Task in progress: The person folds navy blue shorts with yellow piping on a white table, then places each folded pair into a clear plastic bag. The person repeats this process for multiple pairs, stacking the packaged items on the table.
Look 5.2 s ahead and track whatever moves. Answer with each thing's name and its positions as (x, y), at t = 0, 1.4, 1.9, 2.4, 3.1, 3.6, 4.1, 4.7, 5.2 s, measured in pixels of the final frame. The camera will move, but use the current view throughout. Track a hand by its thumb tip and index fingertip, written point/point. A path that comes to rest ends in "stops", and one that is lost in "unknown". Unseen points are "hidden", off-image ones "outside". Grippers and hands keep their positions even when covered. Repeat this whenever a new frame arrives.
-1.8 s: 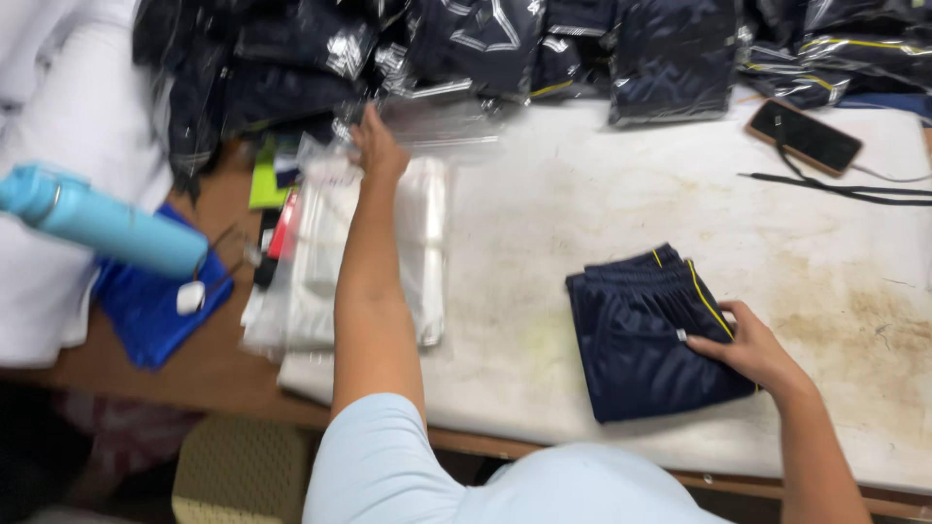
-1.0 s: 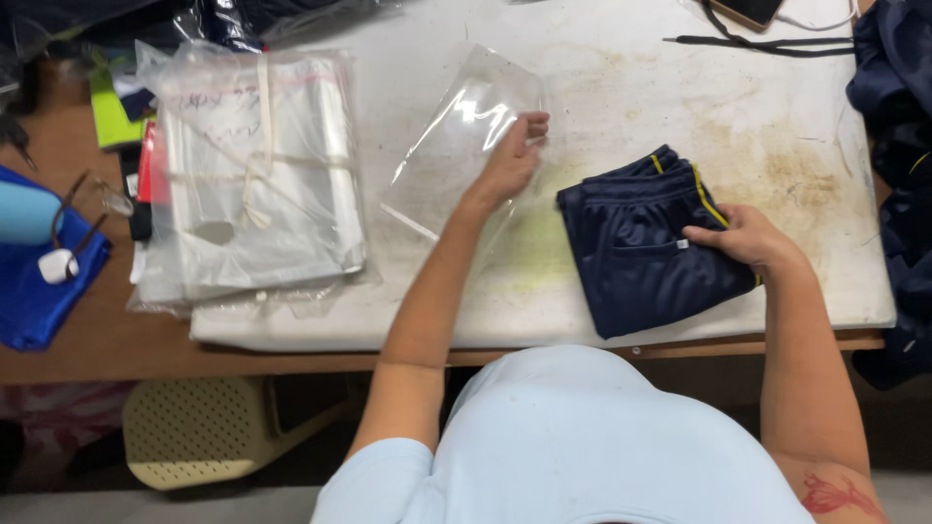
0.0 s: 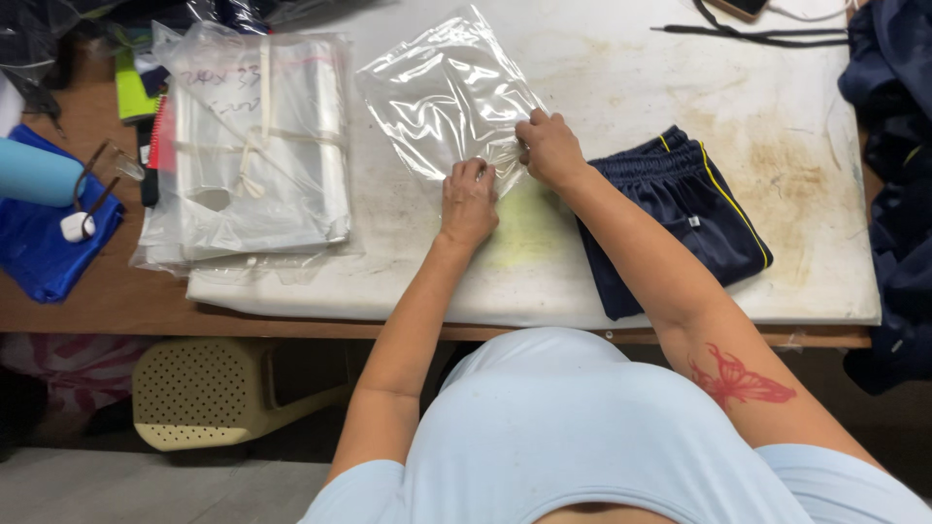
folded navy shorts with yellow piping: (676, 221) (676, 221) (676, 221) (676, 221) (645, 263) (592, 242) (577, 224) (567, 187) (566, 191)
clear plastic bag: (449, 102) (482, 111) (490, 120) (498, 125) (494, 113) (497, 98) (485, 95) (465, 96) (473, 95)
left hand: (492, 197)/(495, 170) (490, 216)/(468, 177) (477, 205)/(482, 188) (506, 178)/(499, 152) (505, 197)/(508, 151) (512, 194)/(534, 157) (496, 203)/(513, 161) (505, 203)/(504, 157) (500, 191)/(468, 157)
right hand: (525, 152)/(522, 141) (562, 141)/(569, 130) (571, 124)/(567, 125) (556, 115)/(569, 138) (675, 189)/(683, 174) (590, 168)/(585, 148) (565, 174)/(583, 166) (532, 202)/(518, 158) (580, 129)/(589, 118)

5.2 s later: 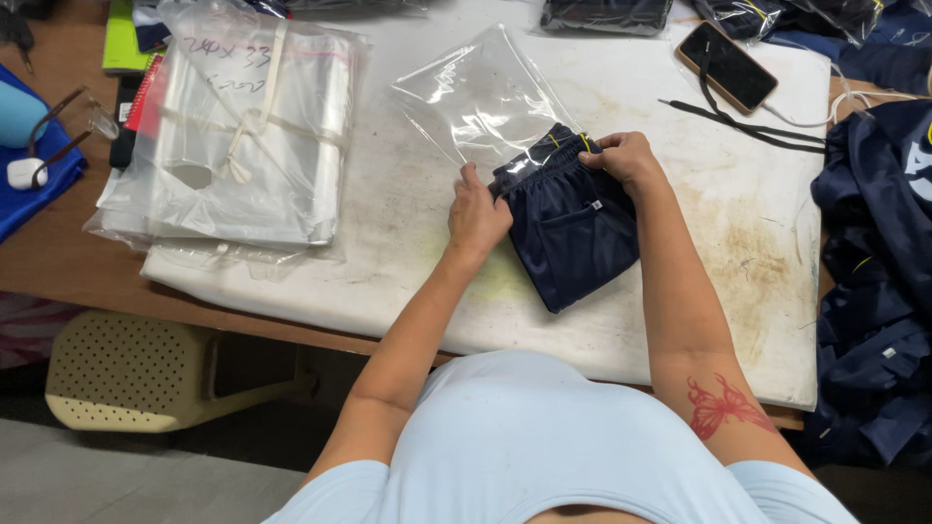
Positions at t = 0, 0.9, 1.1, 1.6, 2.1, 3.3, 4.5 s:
folded navy shorts with yellow piping: (568, 218) (591, 224) (594, 211) (562, 159) (487, 93) (519, 220) (450, 225)
clear plastic bag: (488, 108) (510, 102) (517, 107) (494, 102) (466, 99) (511, 193) (480, 172)
left hand: (497, 205)/(473, 166) (550, 178)/(555, 156) (502, 207)/(468, 167) (498, 219)/(475, 186) (474, 214)/(462, 190) (472, 296)/(448, 257) (430, 254)/(408, 206)
right hand: (582, 164)/(591, 155) (577, 160)/(606, 163) (579, 182)/(601, 157) (498, 209)/(488, 169) (494, 204)/(474, 163) (508, 274)/(470, 230) (467, 267)/(465, 264)

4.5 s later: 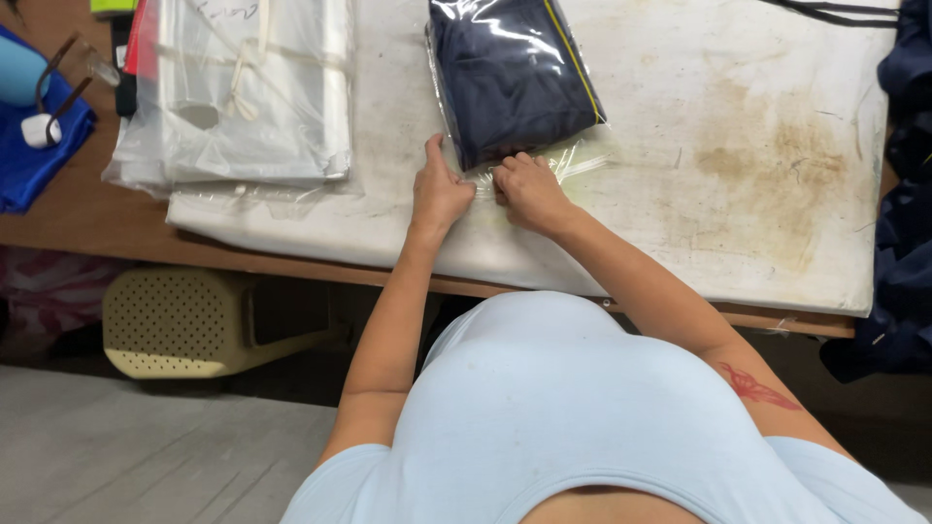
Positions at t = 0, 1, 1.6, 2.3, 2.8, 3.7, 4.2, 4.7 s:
folded navy shorts with yellow piping: (513, 73) (509, 115) (509, 115) (509, 115) (509, 115) (509, 115) (441, 146) (431, 136)
clear plastic bag: (514, 82) (509, 95) (522, 86) (494, 118) (494, 115) (504, 106) (470, 131) (460, 127)
left hand: (464, 184)/(437, 134) (469, 191)/(443, 147) (449, 209)/(481, 187) (433, 179)/(432, 186) (439, 174)/(437, 184) (437, 167)/(435, 172) (460, 165)/(401, 129) (426, 118)/(424, 102)
right hand: (503, 195)/(501, 191) (497, 205)/(490, 202) (845, 273)/(874, 244) (573, 162)/(564, 171) (567, 161)/(580, 176) (564, 171)/(583, 127) (569, 202)/(589, 165) (575, 229)/(573, 221)

